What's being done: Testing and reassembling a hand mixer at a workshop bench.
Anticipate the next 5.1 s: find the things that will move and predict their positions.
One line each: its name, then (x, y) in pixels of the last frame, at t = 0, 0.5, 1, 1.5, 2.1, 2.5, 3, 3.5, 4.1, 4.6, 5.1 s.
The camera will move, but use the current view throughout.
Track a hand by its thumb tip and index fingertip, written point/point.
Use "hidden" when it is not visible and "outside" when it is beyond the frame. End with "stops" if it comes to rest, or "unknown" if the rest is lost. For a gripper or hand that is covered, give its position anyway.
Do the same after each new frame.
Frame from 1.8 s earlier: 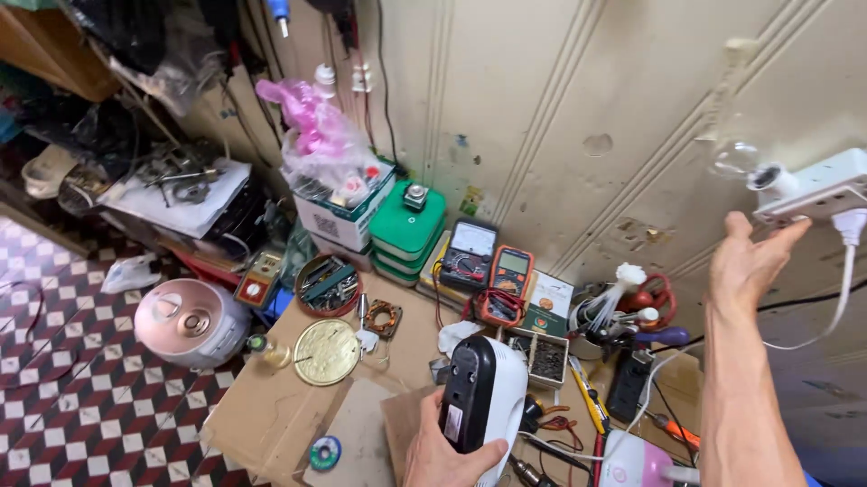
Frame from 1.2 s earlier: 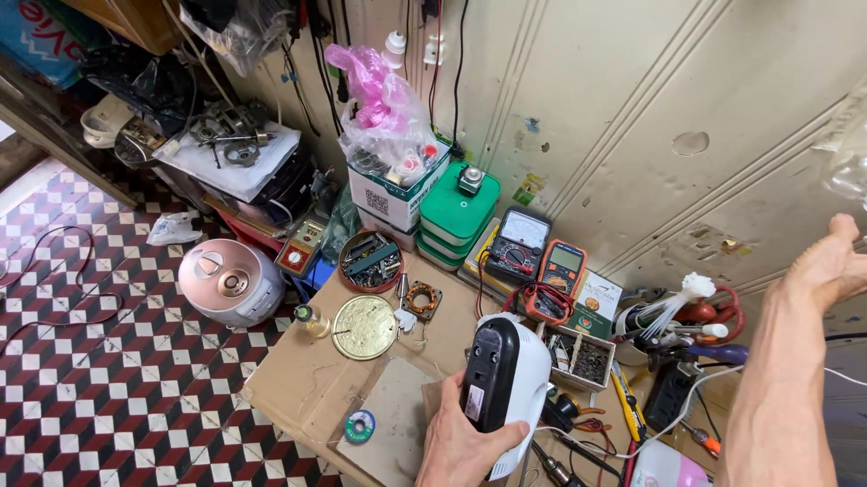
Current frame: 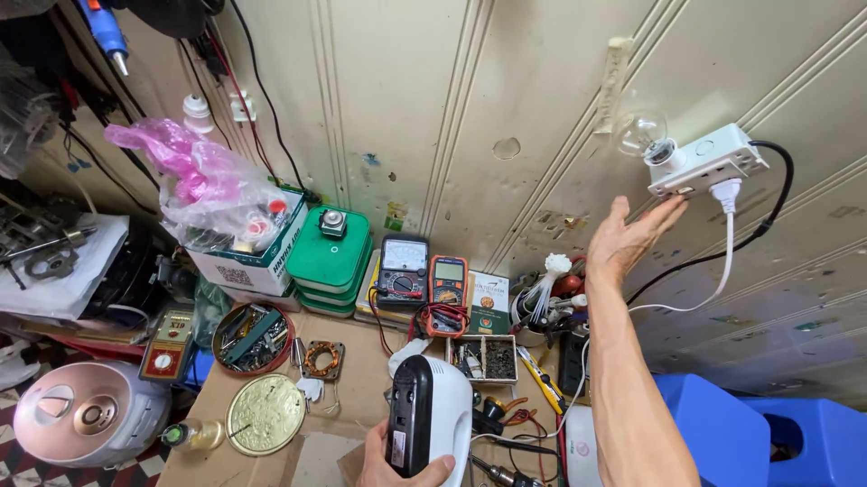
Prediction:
white and black hand mixer: (431, 417) (431, 418) (436, 427) (439, 429) (429, 469) (425, 480) outside outside (491, 476) (495, 479) (487, 477)
left hand: (443, 456)/(387, 422) (444, 457)/(391, 422) (447, 468)/(395, 425) (453, 468)/(399, 428) outside/(407, 468) outside/(403, 470) outside/(410, 479) outside/(411, 463) outside/(439, 453) outside/(445, 454) outside/(438, 455)
right hand: (621, 199)/(687, 196) (617, 188)/(690, 188) (636, 191)/(688, 182) (550, 331)/(551, 308) (500, 469)/(476, 452) (499, 441)/(462, 458) (477, 453)/outside (518, 438)/(496, 481) (521, 449)/(488, 437) outside/(489, 458) (508, 466)/(488, 432)

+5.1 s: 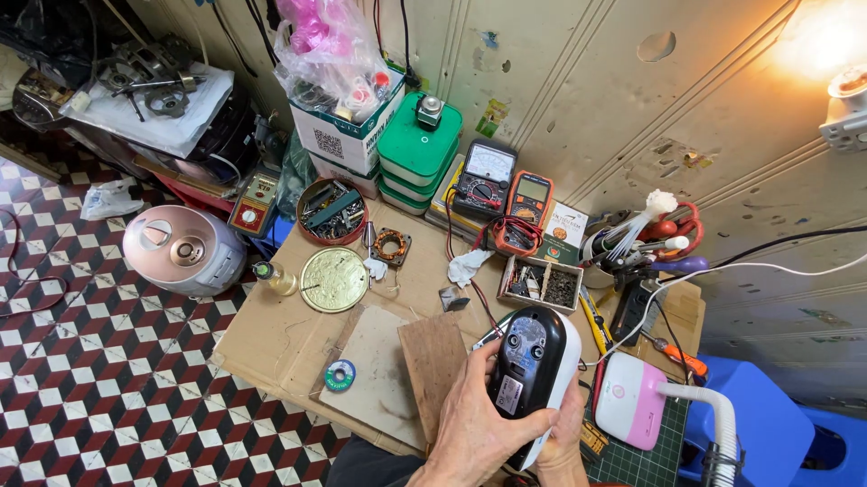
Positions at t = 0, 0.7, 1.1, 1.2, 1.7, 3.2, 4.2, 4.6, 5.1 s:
white and black hand mixer: (536, 372) (544, 378) (545, 380) (545, 380) (546, 379) (502, 371) (520, 376) stops
left hand: (550, 416)/(496, 339) (553, 421)/(498, 341) (555, 426)/(502, 344) (556, 427)/(501, 345) (556, 426)/(500, 344) (496, 377)/(468, 339) (535, 419)/(476, 346) stops
right hand: (555, 371)/(542, 338) (584, 359)/(544, 337) (588, 361)/(548, 339) (588, 362)/(550, 339) (592, 363)/(552, 338) (564, 349)/(534, 375) (555, 356)/(524, 343) stops

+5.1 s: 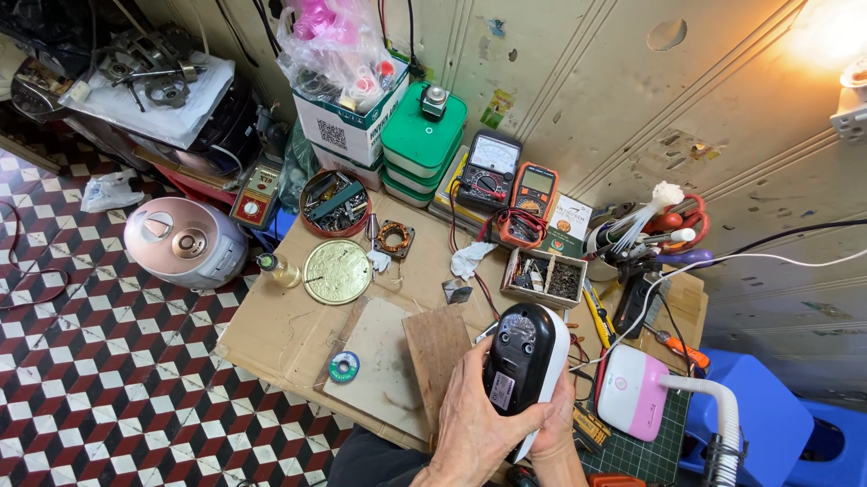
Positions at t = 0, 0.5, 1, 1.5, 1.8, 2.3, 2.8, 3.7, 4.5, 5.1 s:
white and black hand mixer: (527, 367) (537, 371) (533, 368) (510, 358) (496, 351) (503, 378) (479, 378) (462, 356) (474, 348) (474, 348)
crumpled white tissue: (470, 258) (470, 258) (470, 258) (470, 258) (470, 258) (470, 258) (470, 258) (470, 258) (478, 269) (429, 209)
left hand: (544, 409)/(487, 338) (551, 412)/(496, 336) (546, 406)/(491, 331) (497, 384)/(475, 330) (472, 368)/(472, 328) (444, 351)/(452, 340) (351, 313)/(355, 311) (389, 282)/(399, 284) (474, 261)/(474, 254) (439, 181)/(437, 210)
right hand: (560, 349)/(528, 336) (561, 348)/(534, 337) (571, 343)/(537, 329) (572, 343)/(540, 372) (552, 341)/(510, 371) (509, 394)/(522, 387) (481, 396)/(498, 390) (445, 393)/(484, 367) outside outside

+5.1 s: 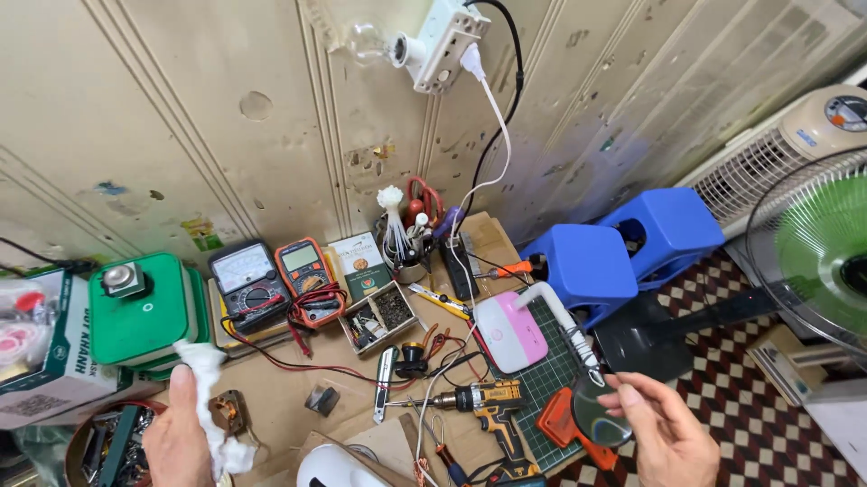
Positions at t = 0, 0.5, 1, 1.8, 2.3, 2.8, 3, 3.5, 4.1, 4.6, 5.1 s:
white and black hand mixer: (339, 472) (339, 472) (339, 472) (339, 472) (339, 472) (339, 472) (339, 472) (339, 472) outside (411, 481) (460, 480)
crumpled white tissue: (210, 403) (383, 331) (454, 129) (454, 118) (369, 417) outside outside outside (243, 468) outside (342, 461)
white power plug with cord: (471, 60) (471, 60) (463, 56) (482, 156) (478, 273) hidden hidden hidden (452, 300) stops
brown wooden board: (325, 449) (325, 449) (325, 449) (325, 449) (325, 449) (325, 449) (325, 449) (325, 449) (325, 449) (325, 449) outside
left hand: (189, 378)/(221, 392) (352, 334)/(368, 313) (463, 38)/(445, 88) (461, 21)/(433, 77) (340, 369)/(353, 378) outside outside outside (278, 469)/(276, 455) outside/(290, 485) outside/(364, 482)
right hand: (632, 390)/(626, 374) (550, 171)/(546, 165) (459, 66)/(464, 72) (480, 155)/(488, 161) (485, 280)/(485, 277) (485, 287)/(487, 282) (481, 288)/(485, 285) (460, 290)/(470, 288) (359, 464)/outside (471, 431)/(436, 474) (519, 426)/(495, 471)

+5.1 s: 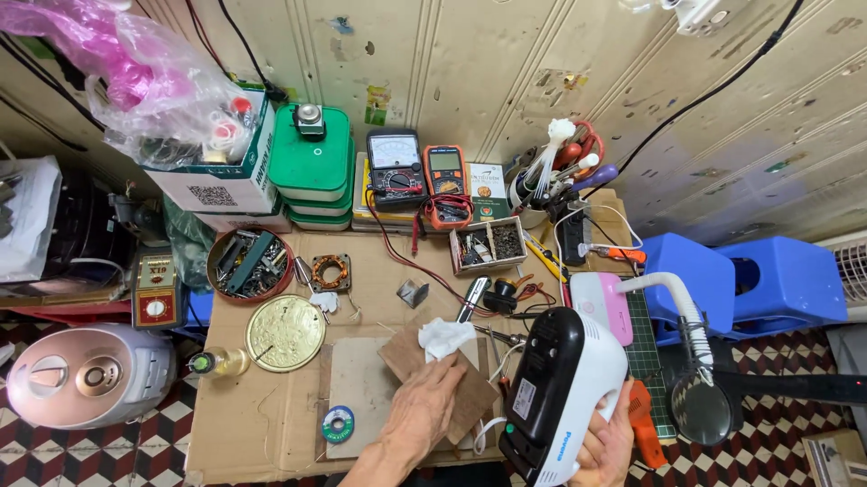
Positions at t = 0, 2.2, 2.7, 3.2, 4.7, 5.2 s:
white and black hand mixer: (562, 395) (536, 408) (529, 408) (521, 405) (484, 383) (495, 371)
crumpled white tissue: (444, 338) (484, 369) (477, 369) (468, 373) (365, 346) (394, 297)
left hand: (447, 392)/(458, 363) (546, 480)/(497, 376) (538, 472)/(496, 374) (533, 470)/(483, 380) (338, 348)/(346, 334) (395, 296)/(395, 287)
right hand: (631, 377)/(601, 402) (573, 400)/(547, 376) unknown

